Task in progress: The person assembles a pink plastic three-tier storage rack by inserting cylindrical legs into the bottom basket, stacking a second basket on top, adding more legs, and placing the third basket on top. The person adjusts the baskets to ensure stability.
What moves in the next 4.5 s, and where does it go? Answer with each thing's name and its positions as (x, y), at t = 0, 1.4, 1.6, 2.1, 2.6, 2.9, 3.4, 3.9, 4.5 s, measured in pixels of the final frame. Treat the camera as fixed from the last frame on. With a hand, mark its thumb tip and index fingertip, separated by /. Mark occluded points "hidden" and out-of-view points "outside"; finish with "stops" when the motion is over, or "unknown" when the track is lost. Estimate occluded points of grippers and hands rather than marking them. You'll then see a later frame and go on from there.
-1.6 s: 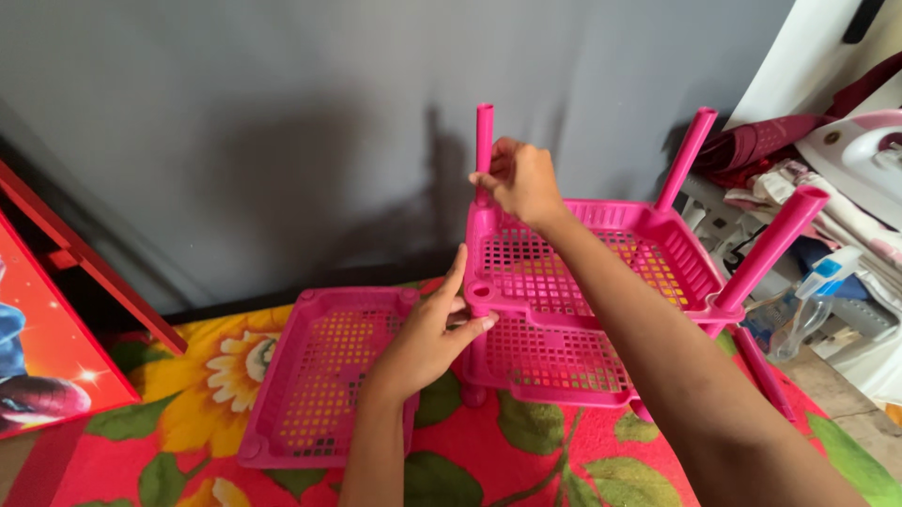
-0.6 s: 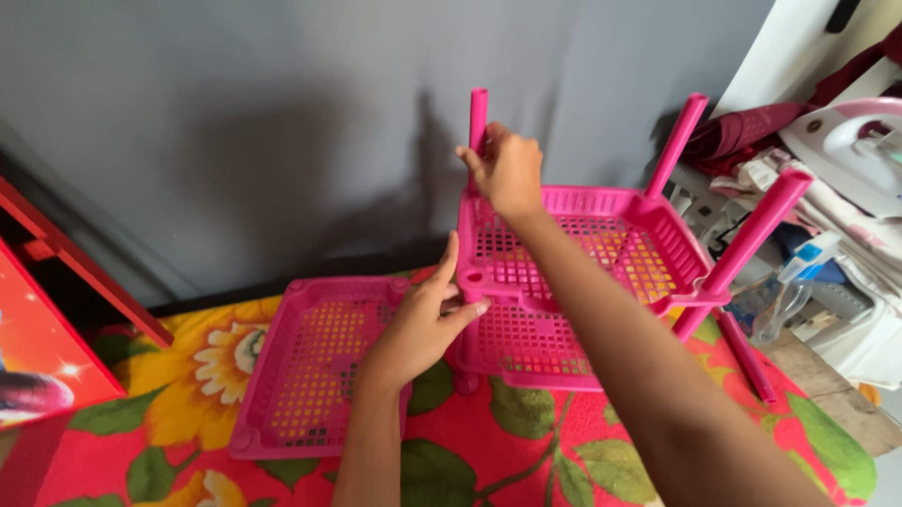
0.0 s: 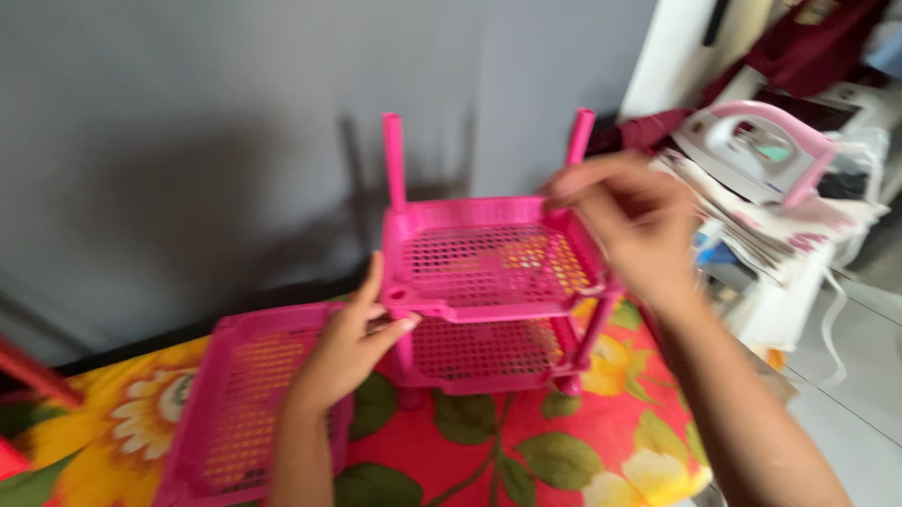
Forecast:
pink plastic tube leg: hidden (402, 202) (391, 231) (386, 245) (377, 251) (387, 246) (392, 239) (377, 254) (377, 254)
left hand: (408, 323)/(374, 252) (402, 332)/(363, 257) (402, 334)/(363, 259) (400, 334)/(362, 257) (401, 335)/(364, 256) (402, 331)/(381, 268) (406, 326)/(389, 263) (322, 375)/(274, 319) outside/(110, 478)
right hand: (575, 187)/(567, 188) (394, 238)/(383, 223) (385, 261)/(367, 240) (376, 284)/(356, 236) (366, 271)/(361, 245) (373, 273)/(372, 251) (382, 270)/(384, 243) (390, 274)/(410, 242) outside/(291, 483)

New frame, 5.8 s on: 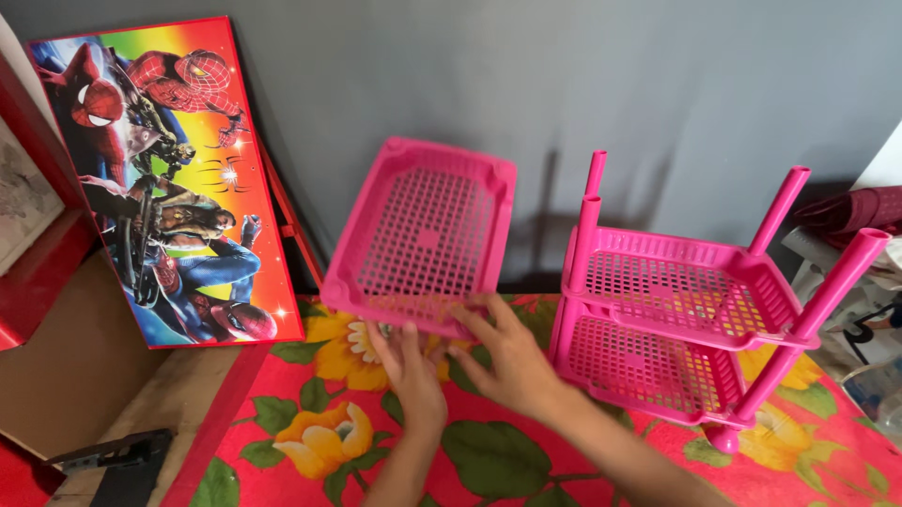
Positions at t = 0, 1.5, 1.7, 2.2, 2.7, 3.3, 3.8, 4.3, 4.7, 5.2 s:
pink plastic tube leg: (582, 245) (582, 245) (582, 245) (582, 245) (582, 245) (587, 234) (586, 241) (589, 240) (590, 240) (599, 198)
pink perforated plastic basket: (426, 237) (759, 123) (734, 134) (727, 159) (733, 165) (737, 165) (734, 170) (733, 172) (741, 170) (753, 165)
pink plastic tiered rack: (665, 321) (665, 321) (665, 321) (665, 321) (665, 321) (674, 311) (673, 313) (674, 313) (677, 313) (678, 304)
left hand: (409, 329)/(369, 310) (615, 119)/(617, 116) (589, 133)/(596, 135) (584, 156)/(595, 160) (586, 156)/(612, 174) (577, 152)/(599, 212) (588, 153)/(588, 214) (598, 159)/(591, 213) (604, 156)/(597, 212) (665, 205)/(626, 193)
right hand: (456, 352)/(453, 308) outside outside outside outside outside/(851, 237) outside/(854, 252) outside/(856, 229) outside/(867, 239) (876, 194)/(840, 210)

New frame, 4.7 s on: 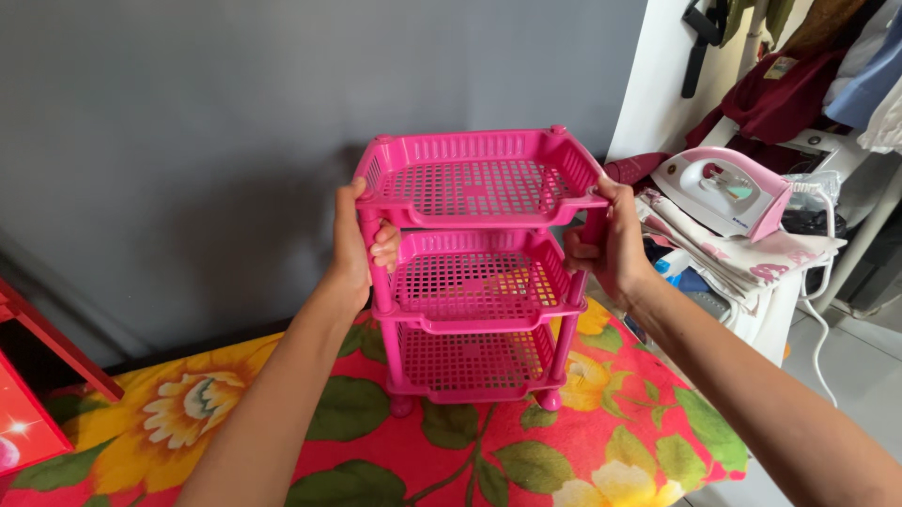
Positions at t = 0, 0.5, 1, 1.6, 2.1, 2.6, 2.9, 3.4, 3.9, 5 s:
pink plastic tube leg: hidden hidden hidden hidden hidden (535, 199) (540, 210) (551, 236) stops
pink plastic tube leg: (378, 263) (370, 224) hidden hidden hidden hidden hidden (490, 225) hidden (484, 231)
pink perforated plastic basket: (476, 183) (481, 178) (421, 177) (414, 177) (416, 179) (440, 165) (443, 168) (444, 177) (439, 181) (436, 182)
pink plastic tiered rack: (475, 313) (472, 308) (438, 309) (431, 306) (430, 310) (441, 295) (442, 299) (449, 304) (446, 305) (441, 313)
left hand: (361, 181)/(369, 238) (424, 223)/(399, 211) (362, 196)/(349, 197) (358, 198)/(345, 197) (365, 204)/(349, 196) (409, 212)/(355, 186) (383, 189)/(349, 168) (344, 179)/(332, 169) (349, 188)/(329, 165) (316, 242)/(325, 213)
right hand: (609, 182)/(580, 227) (572, 193)/(554, 208) (596, 163)/(586, 167) (516, 163)/(500, 215) (529, 169)/(521, 221) (458, 221)/(474, 194) (468, 232)/(439, 228) (578, 143)/(535, 202) (559, 162)/(547, 209) (511, 303)/(531, 278)

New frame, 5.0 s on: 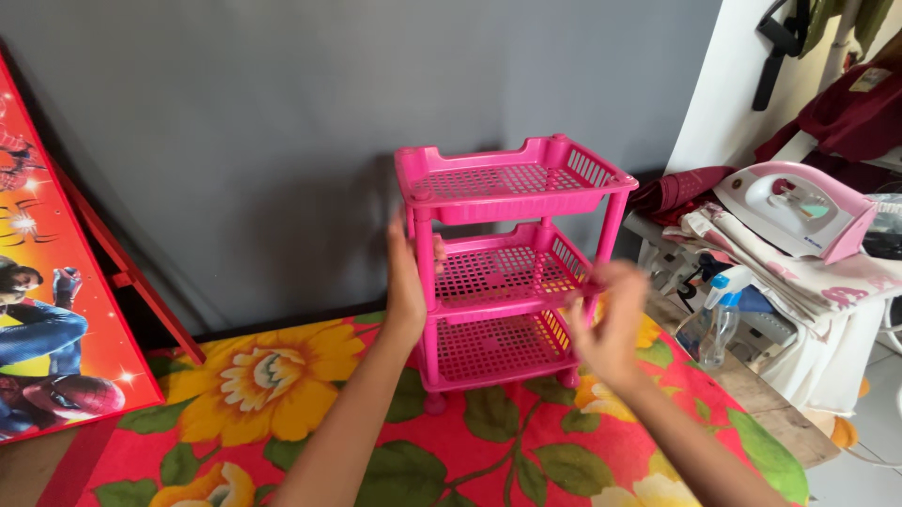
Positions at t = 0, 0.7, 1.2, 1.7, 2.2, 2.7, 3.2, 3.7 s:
pink plastic tube leg: (609, 237) (628, 224) hidden hidden hidden (451, 214) hidden hidden
pink plastic tube leg: (545, 228) (461, 247) (397, 262) (417, 259) (441, 248) (443, 239) stops
pink perforated plastic basket: (505, 180) (527, 178) (534, 216) (542, 212) (528, 176) (533, 175) stops
pink plastic tiered rack: (500, 301) (517, 300) (508, 349) (523, 343) (520, 299) stops
left hand: (397, 228)/(403, 204) (410, 293)/(420, 282) (350, 267)/(366, 252) (416, 310)/(421, 285) (450, 302)/(437, 276) (446, 289)/(443, 269) (415, 285)/(402, 259) unknown
right hand: (569, 294)/(591, 272) (473, 259)/(466, 261) (648, 231)/(637, 215) (629, 328)/(649, 291) (607, 270)/(622, 236) (607, 272)/(624, 248) (643, 289)/(673, 259) (629, 319)/(639, 290)

